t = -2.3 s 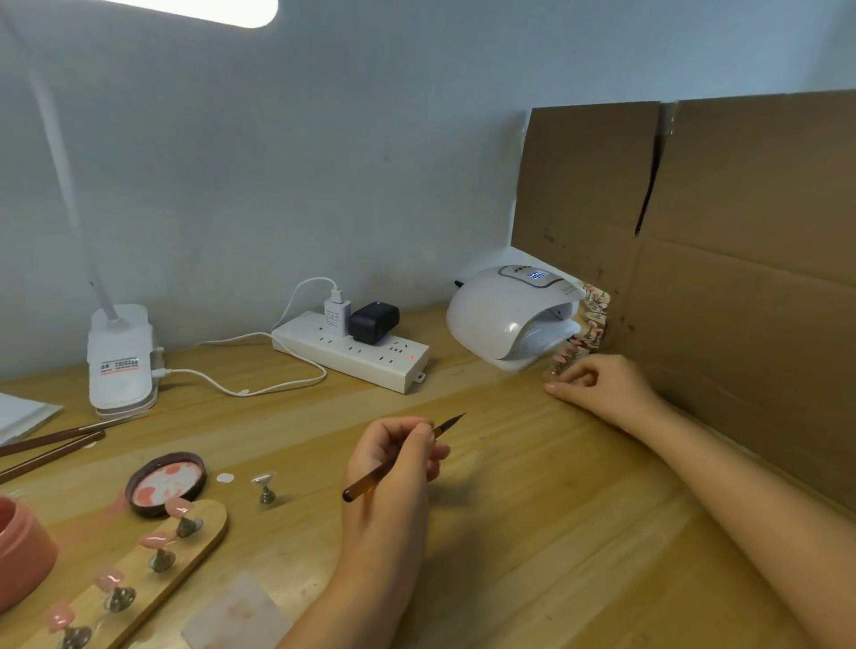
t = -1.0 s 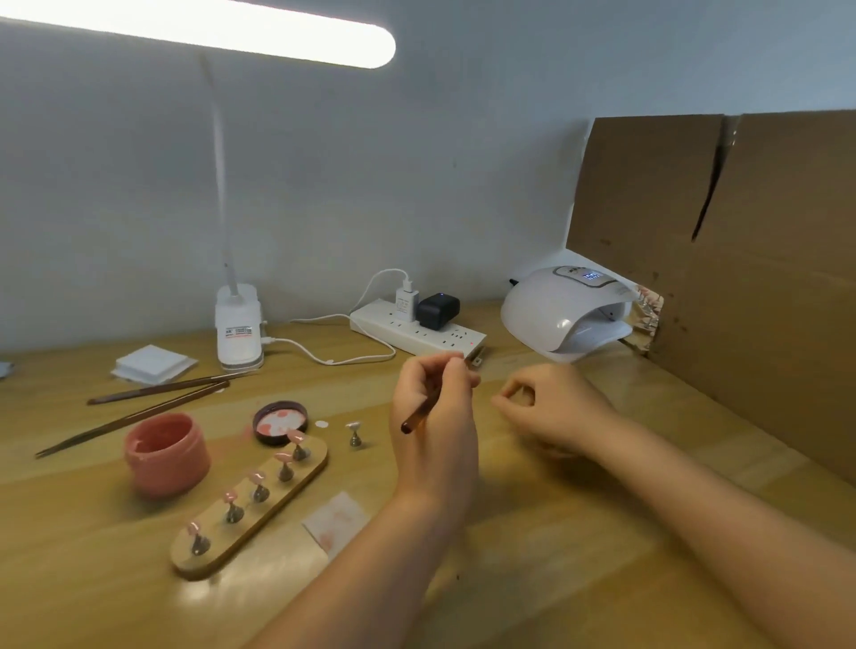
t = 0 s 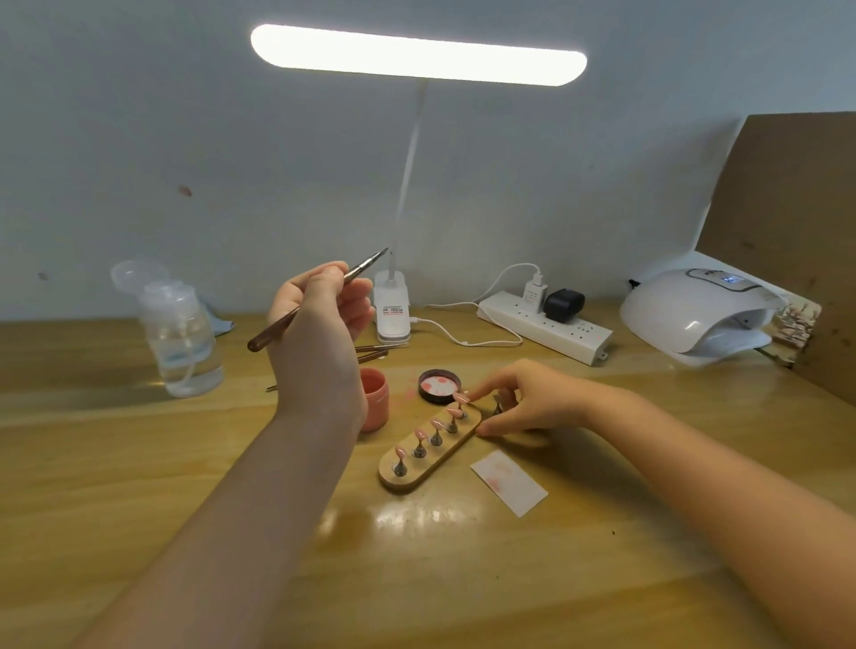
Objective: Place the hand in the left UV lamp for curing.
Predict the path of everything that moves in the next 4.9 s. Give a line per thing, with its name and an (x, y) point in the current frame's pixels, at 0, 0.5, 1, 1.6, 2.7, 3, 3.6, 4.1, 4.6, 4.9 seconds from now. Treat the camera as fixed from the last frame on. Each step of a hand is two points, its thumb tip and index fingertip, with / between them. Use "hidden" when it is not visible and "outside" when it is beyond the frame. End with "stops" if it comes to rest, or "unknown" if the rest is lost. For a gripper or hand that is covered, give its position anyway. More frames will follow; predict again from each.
brown nail brush: (318, 300) (322, 300) (333, 311) (572, 377) (610, 390) (610, 390) (609, 393) (588, 377) (337, 410) (109, 368)
wooden holder with pink nails: (429, 447) (427, 440) (439, 427) (750, 377) (722, 335) (721, 336) (721, 336) hidden hidden hidden
left hand: (324, 272)/(342, 266) (329, 273)/(346, 268) (341, 286)/(357, 281) (592, 356)/(603, 356) (619, 371)/(636, 372) (618, 370)/(634, 372) (617, 376)/(635, 375) (596, 357)/(599, 358) (354, 401)/(366, 370) outside
right hand: (472, 426)/(457, 397) (475, 444)/(464, 410) (475, 432)/(475, 400) (770, 396)/(800, 393) (743, 318)/(754, 333) (737, 293)/(735, 255) (735, 294)/(701, 244) (676, 321)/(663, 315) (362, 340)/(318, 349) (110, 366)/(107, 321)

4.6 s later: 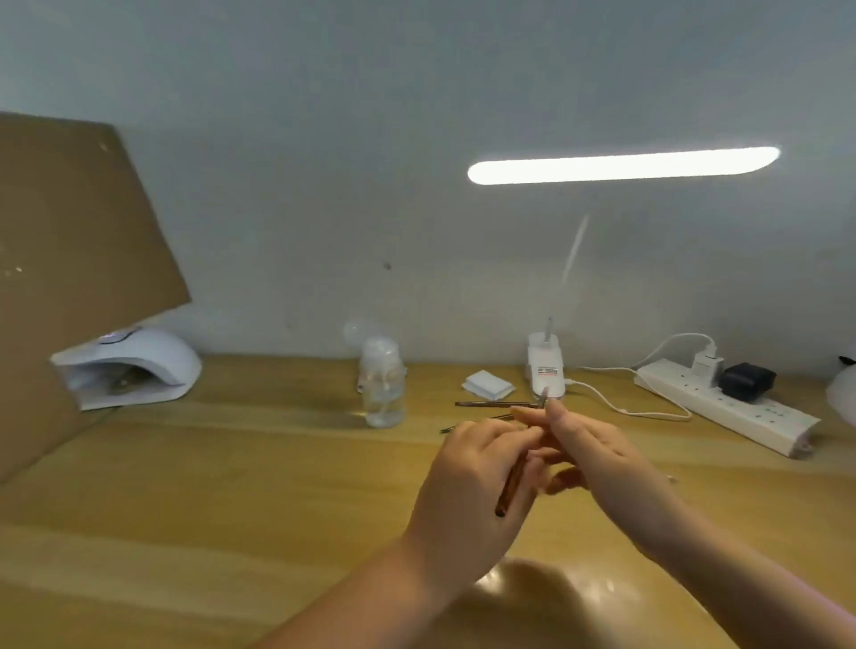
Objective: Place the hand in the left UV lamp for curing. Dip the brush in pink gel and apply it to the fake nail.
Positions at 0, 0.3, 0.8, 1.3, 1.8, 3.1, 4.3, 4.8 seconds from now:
brown nail brush: (519, 462) (353, 403) (268, 427) (259, 439) (287, 413) (564, 477) (511, 401) (461, 385)
wooden holder with pale nails: (127, 383) (127, 383) (115, 381) (113, 401) (111, 426) (547, 521) stops
left hand: (535, 456)/(542, 430) (253, 435)/(258, 414) (131, 395)/(116, 397) (124, 386)/(111, 391) (134, 429)/(104, 453) (517, 514)/(500, 449) (521, 408)/(516, 410) (466, 380)/(471, 390)
right hand: (547, 405)/(503, 407) (355, 402)/(352, 369) (266, 459)/(266, 395) (252, 482)/(249, 418) (286, 438)/(281, 383) (605, 498)/(567, 431) (573, 511)/(581, 490) (571, 489)/(575, 483)

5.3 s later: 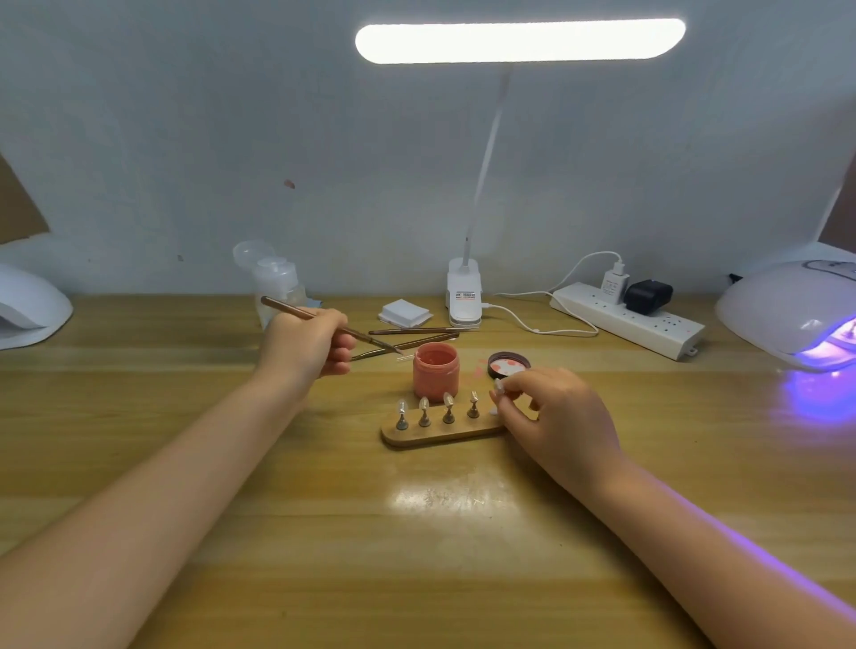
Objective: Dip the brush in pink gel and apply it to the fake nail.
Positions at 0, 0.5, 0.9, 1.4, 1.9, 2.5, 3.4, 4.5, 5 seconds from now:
brown nail brush: (333, 327) (400, 403) (418, 433) (421, 431) (411, 445) (378, 324) (357, 324) (425, 435) (420, 428)
fake nail on metal stand: (499, 392) (484, 381) stops
left hand: (342, 320)/(347, 327) (435, 392)/(443, 373) (444, 418)/(454, 397) (446, 419)/(457, 399) (442, 425)/(453, 415) (395, 317)/(411, 331) (365, 325)/(379, 331) (450, 412)/(464, 390) (445, 405)/(459, 393)
right hand: (499, 394)/(497, 396) (483, 394)/(479, 377) (483, 394)/(480, 376) (485, 391)/(481, 378) stops

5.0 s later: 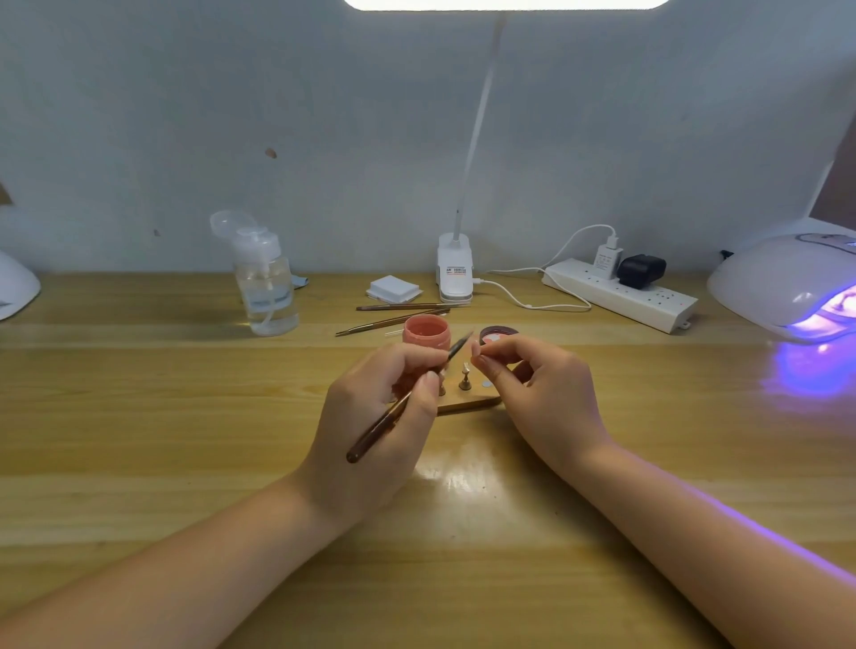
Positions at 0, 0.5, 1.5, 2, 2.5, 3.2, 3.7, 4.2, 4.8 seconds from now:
brown nail brush: (409, 396) (415, 403) (407, 409) (367, 284) (407, 285) (318, 291) (408, 357) (405, 376) (401, 383)
left hand: (436, 371)/(450, 359) (443, 383)/(457, 370) (437, 383)/(452, 375) (391, 277)/(402, 290) (420, 297)/(415, 298) (335, 288)/(347, 294) (429, 338)/(453, 335) (430, 351)/(446, 352) (426, 362)/(447, 359)

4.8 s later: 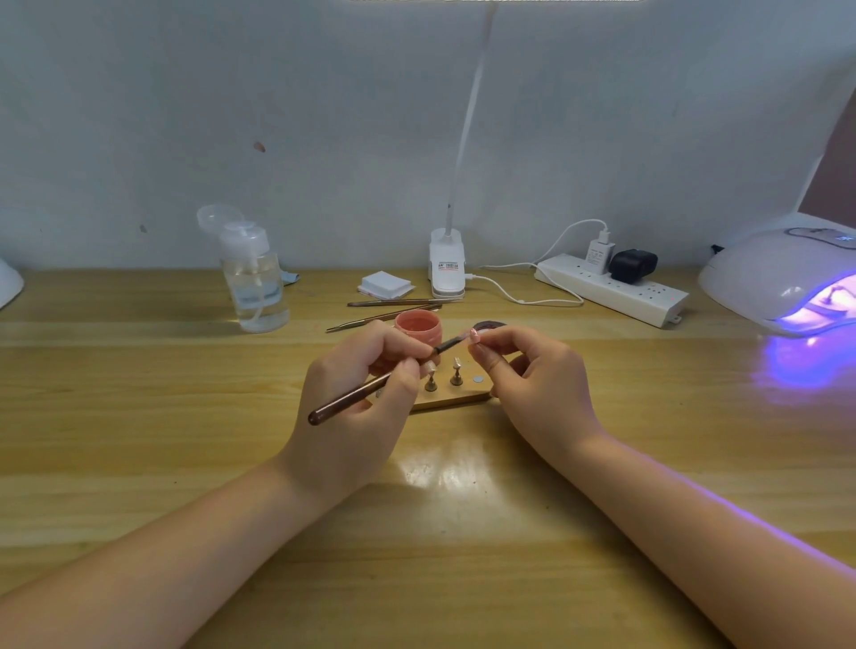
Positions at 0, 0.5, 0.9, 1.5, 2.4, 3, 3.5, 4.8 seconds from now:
brown nail brush: (391, 377) (402, 374) (392, 379) (391, 376) (414, 383) (401, 387) (344, 254) (325, 294)
left hand: (415, 357)/(436, 353) (426, 357)/(442, 348) (426, 359)/(436, 360) (420, 358)/(437, 355) (439, 364)/(456, 339) (429, 359)/(445, 353) (366, 252)/(376, 265) (333, 292)/(344, 298)

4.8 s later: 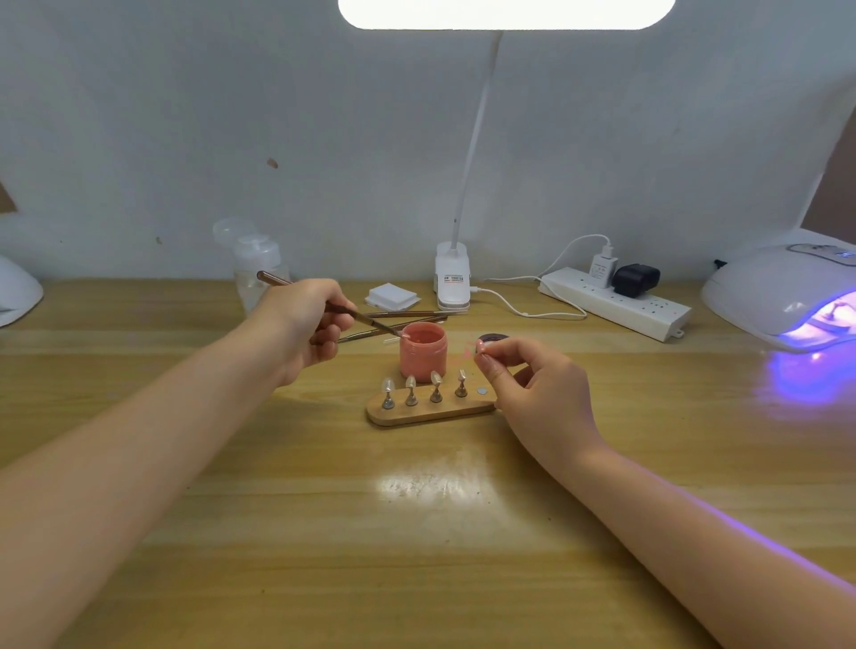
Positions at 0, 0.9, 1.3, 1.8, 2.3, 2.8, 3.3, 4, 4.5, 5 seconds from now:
brown nail brush: (334, 306) (412, 393) (415, 391) (408, 401) (373, 366) (382, 376) (391, 387) (376, 359) (406, 295) (367, 284)
wooden holder with pale nails: (433, 405) (433, 405) (433, 405) (433, 405) (433, 405) (433, 405) (454, 407) stops
fake nail on metal stand: (481, 348) (479, 349) (479, 348) (484, 347) (489, 353) (487, 383) hidden hidden hidden hidden
fake nail on metal stand: (461, 385) (461, 385) (461, 385) (461, 385) (461, 385) (461, 385) (482, 382) stops
left hand: (343, 305)/(353, 310) (433, 369)/(449, 364) (436, 370)/(453, 363) (434, 373)/(448, 374) (384, 342)/(401, 335) (398, 355)/(414, 347) (409, 363)/(423, 356) (392, 334)/(406, 331) (412, 297)/(412, 309) (376, 283)/(391, 293)
right hand: (479, 357)/(476, 353) (477, 357)/(476, 353) (478, 357)/(475, 353) (480, 354)/(478, 353) (487, 355)/(489, 365) (481, 377)/(499, 375) (477, 379)/(485, 390) (475, 381)/(478, 385) (472, 386)/(479, 390) (477, 388)/(483, 389)

